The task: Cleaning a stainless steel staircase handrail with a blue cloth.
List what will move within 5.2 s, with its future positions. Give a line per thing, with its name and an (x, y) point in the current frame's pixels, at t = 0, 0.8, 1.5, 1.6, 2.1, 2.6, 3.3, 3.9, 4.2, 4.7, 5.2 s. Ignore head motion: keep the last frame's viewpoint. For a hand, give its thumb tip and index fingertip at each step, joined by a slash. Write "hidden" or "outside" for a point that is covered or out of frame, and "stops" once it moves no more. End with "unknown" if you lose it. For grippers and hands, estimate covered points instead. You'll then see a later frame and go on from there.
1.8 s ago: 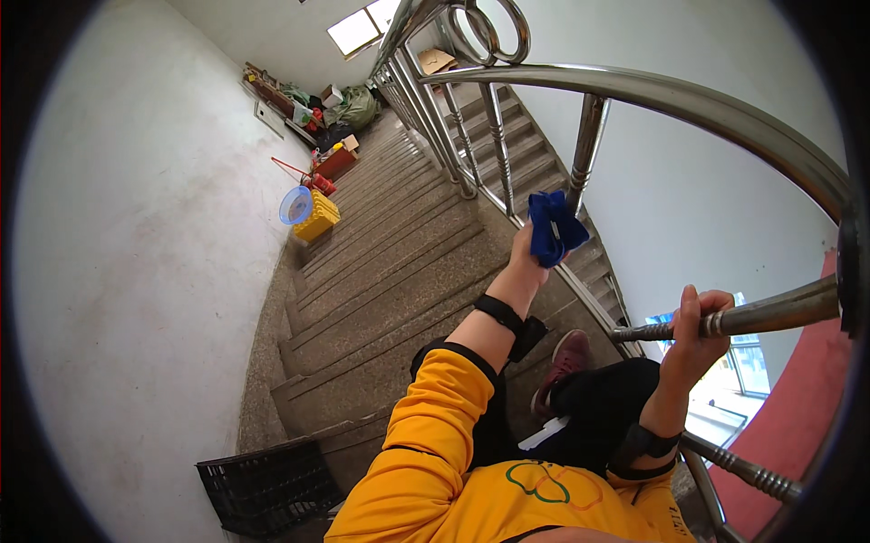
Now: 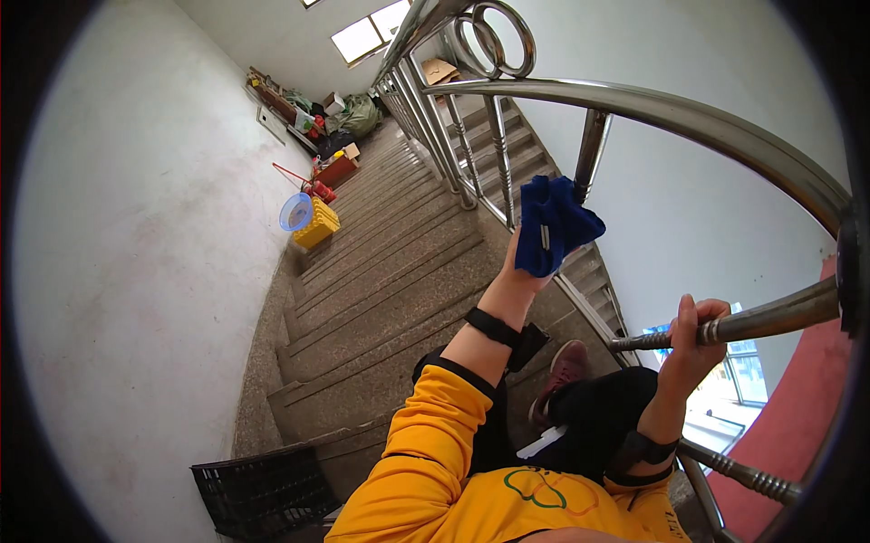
left hand: (552, 203)/(564, 191) (544, 207)/(558, 200) (540, 200)/(560, 197) (541, 207)/(559, 203) (542, 210)/(557, 208) (541, 219)/(555, 223) (542, 221)/(555, 224) (542, 214)/(559, 212) (539, 216)/(552, 216) (544, 218)/(555, 220) (539, 182)/(558, 181)

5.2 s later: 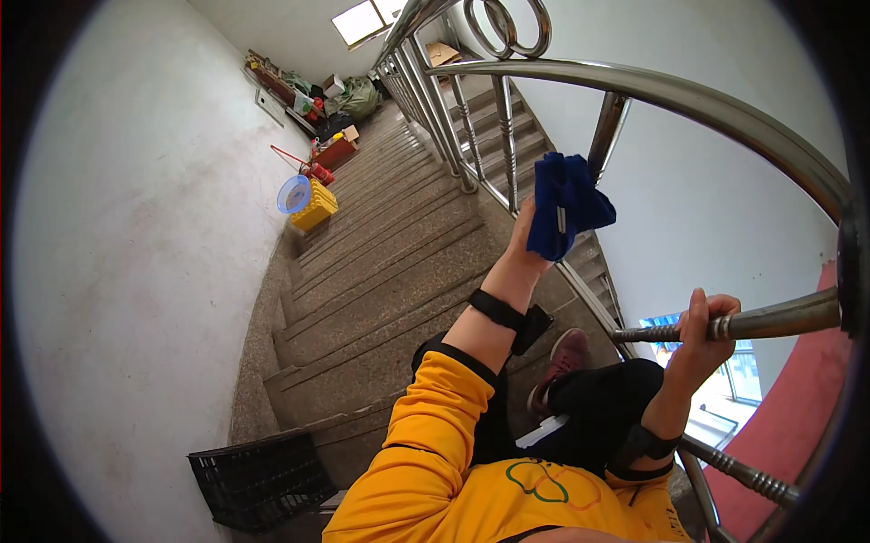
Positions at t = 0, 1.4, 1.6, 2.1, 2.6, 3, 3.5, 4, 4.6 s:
blue cleaning cloth: (565, 204) (613, 173) (609, 163) (604, 175) (606, 168) (604, 183) stops
left hand: (547, 166)/(566, 165) (595, 163)/(579, 138) (619, 180)/(578, 133) (617, 192)/(589, 152) (613, 187)/(588, 141) (613, 194)/(591, 160) (613, 197)/(593, 161) (613, 203)/(595, 162) (609, 203)/(593, 166)
right hand: (699, 291)/(705, 313) (694, 295)/(704, 315) (694, 297)/(705, 315) (690, 301)/(701, 315) (695, 300)/(702, 316) (697, 298)/(705, 313) (700, 297)/(705, 309) (706, 296)/(701, 298) (682, 294)/(683, 305)

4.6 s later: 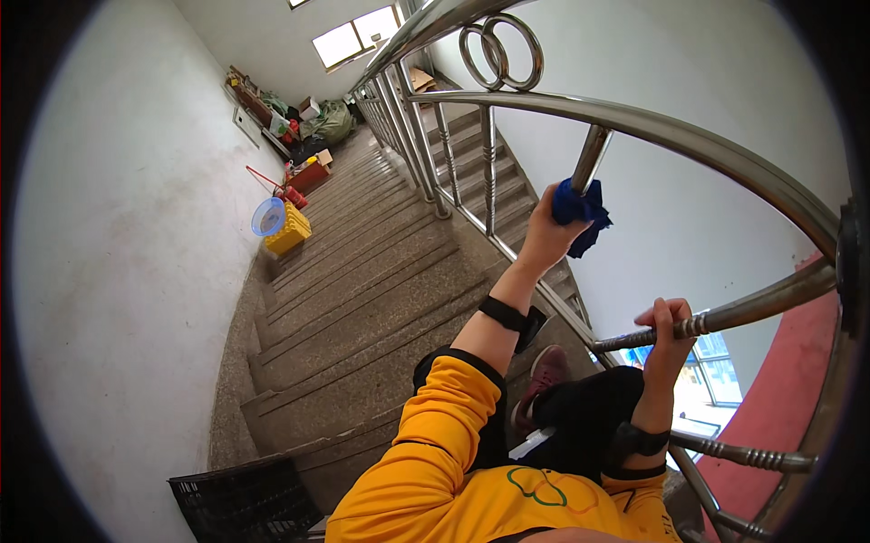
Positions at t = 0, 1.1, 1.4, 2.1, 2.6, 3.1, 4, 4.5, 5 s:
left hand: (589, 223)/(574, 190) (600, 213)/(580, 175) (586, 232)/(574, 202) (583, 218)/(564, 186) (580, 214)/(556, 182) (586, 222)/(569, 191) (587, 225)/(569, 192) (595, 207)/(573, 173) (587, 221)/(570, 194)

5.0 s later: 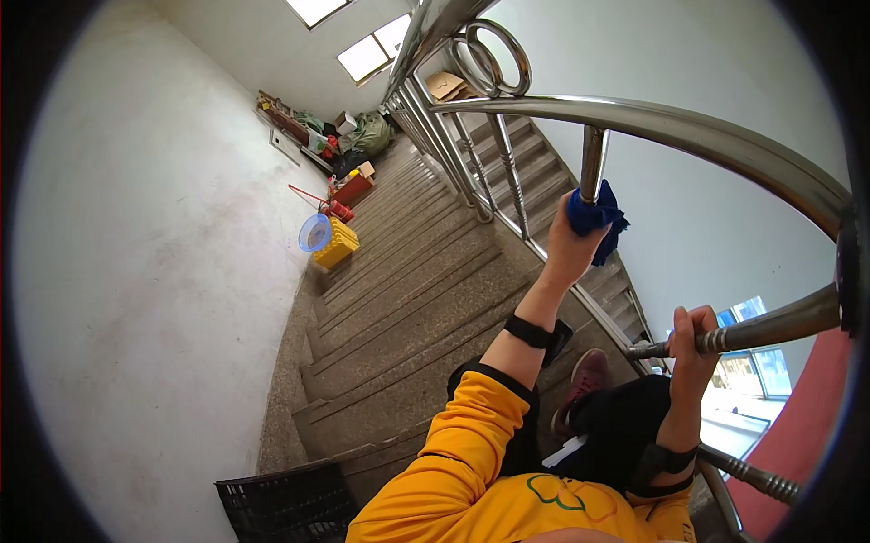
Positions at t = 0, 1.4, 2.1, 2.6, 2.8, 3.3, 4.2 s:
blue cleaning cloth: (598, 216) (596, 210) (596, 200) (595, 209) (594, 198) (596, 212) (595, 211)
left hand: (607, 223)/(587, 196) (607, 225)/(583, 183) (608, 215)/(578, 173) (606, 218)/(583, 185) (606, 212)/(576, 171) (608, 222)/(583, 191) (606, 221)/(581, 186)

